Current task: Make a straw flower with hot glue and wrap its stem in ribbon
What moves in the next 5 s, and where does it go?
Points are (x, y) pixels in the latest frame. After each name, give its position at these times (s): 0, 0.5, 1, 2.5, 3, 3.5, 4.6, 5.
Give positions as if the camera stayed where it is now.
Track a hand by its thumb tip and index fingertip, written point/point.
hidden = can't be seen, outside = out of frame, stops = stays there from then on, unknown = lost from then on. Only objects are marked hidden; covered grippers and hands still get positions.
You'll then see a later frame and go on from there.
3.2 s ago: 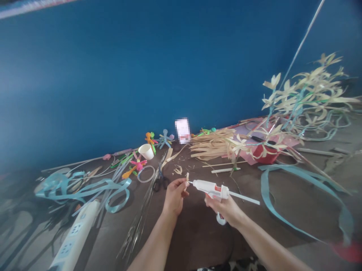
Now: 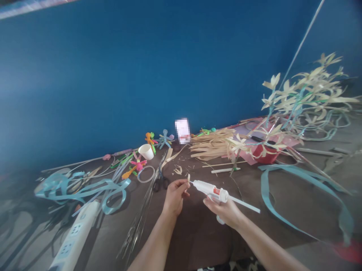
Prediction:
white hot glue gun: (213, 192) (214, 192) (212, 193) hidden hidden (203, 191) (205, 199) (205, 199)

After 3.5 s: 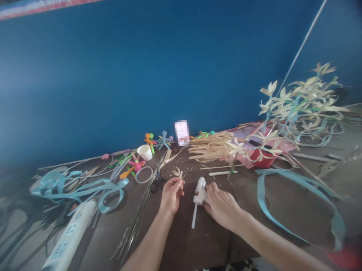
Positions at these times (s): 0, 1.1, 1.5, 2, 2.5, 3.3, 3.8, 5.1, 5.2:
white hot glue gun: (200, 193) (203, 201) stops
small straw petal piece: (181, 176) (183, 174) (184, 177) (186, 179) stops
left hand: (182, 182)/(181, 181) (184, 181)/(183, 182) (186, 182)/(186, 182) (187, 183)/(188, 182) (188, 184)/(189, 181) (188, 184)/(190, 183) (189, 184)/(189, 185) stops
right hand: (207, 202)/(207, 193) (200, 159)/(196, 150) (188, 180)/(187, 180) (189, 181)/(189, 183) (189, 181)/(190, 183) (191, 183)/(191, 185) stops

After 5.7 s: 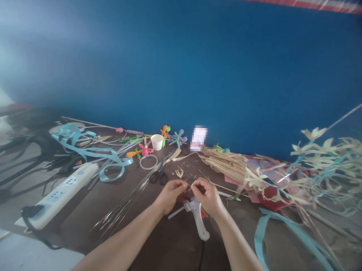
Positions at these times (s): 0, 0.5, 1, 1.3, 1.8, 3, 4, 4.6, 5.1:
right hand: (194, 187)/(193, 192) (193, 188)/(193, 193) (193, 189)/(192, 192) (193, 187)/(190, 188) (193, 186)/(192, 190) (192, 188)/(191, 190) (191, 188)/(191, 186) (192, 187)/(192, 190) (196, 185)/(194, 181)

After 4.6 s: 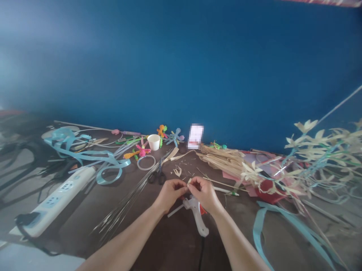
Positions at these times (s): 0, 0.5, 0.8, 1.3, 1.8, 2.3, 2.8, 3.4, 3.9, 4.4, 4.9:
left hand: (190, 188)/(189, 188) (187, 187)/(186, 188) (189, 190)/(188, 190) (189, 190)/(188, 190) (186, 188)/(188, 188) (185, 188)/(186, 187) (183, 187)/(187, 182) (186, 186)/(186, 186) (184, 185)/(186, 182) (185, 186)/(186, 181) (187, 189)/(187, 184)
right hand: (190, 185)/(190, 188) (193, 183)/(191, 179) (191, 185)/(189, 184) (192, 185)/(191, 186) (194, 184)/(194, 190) (193, 184)/(194, 191) (191, 185)/(191, 192) (191, 185)/(188, 184) (192, 183)/(192, 189) stops

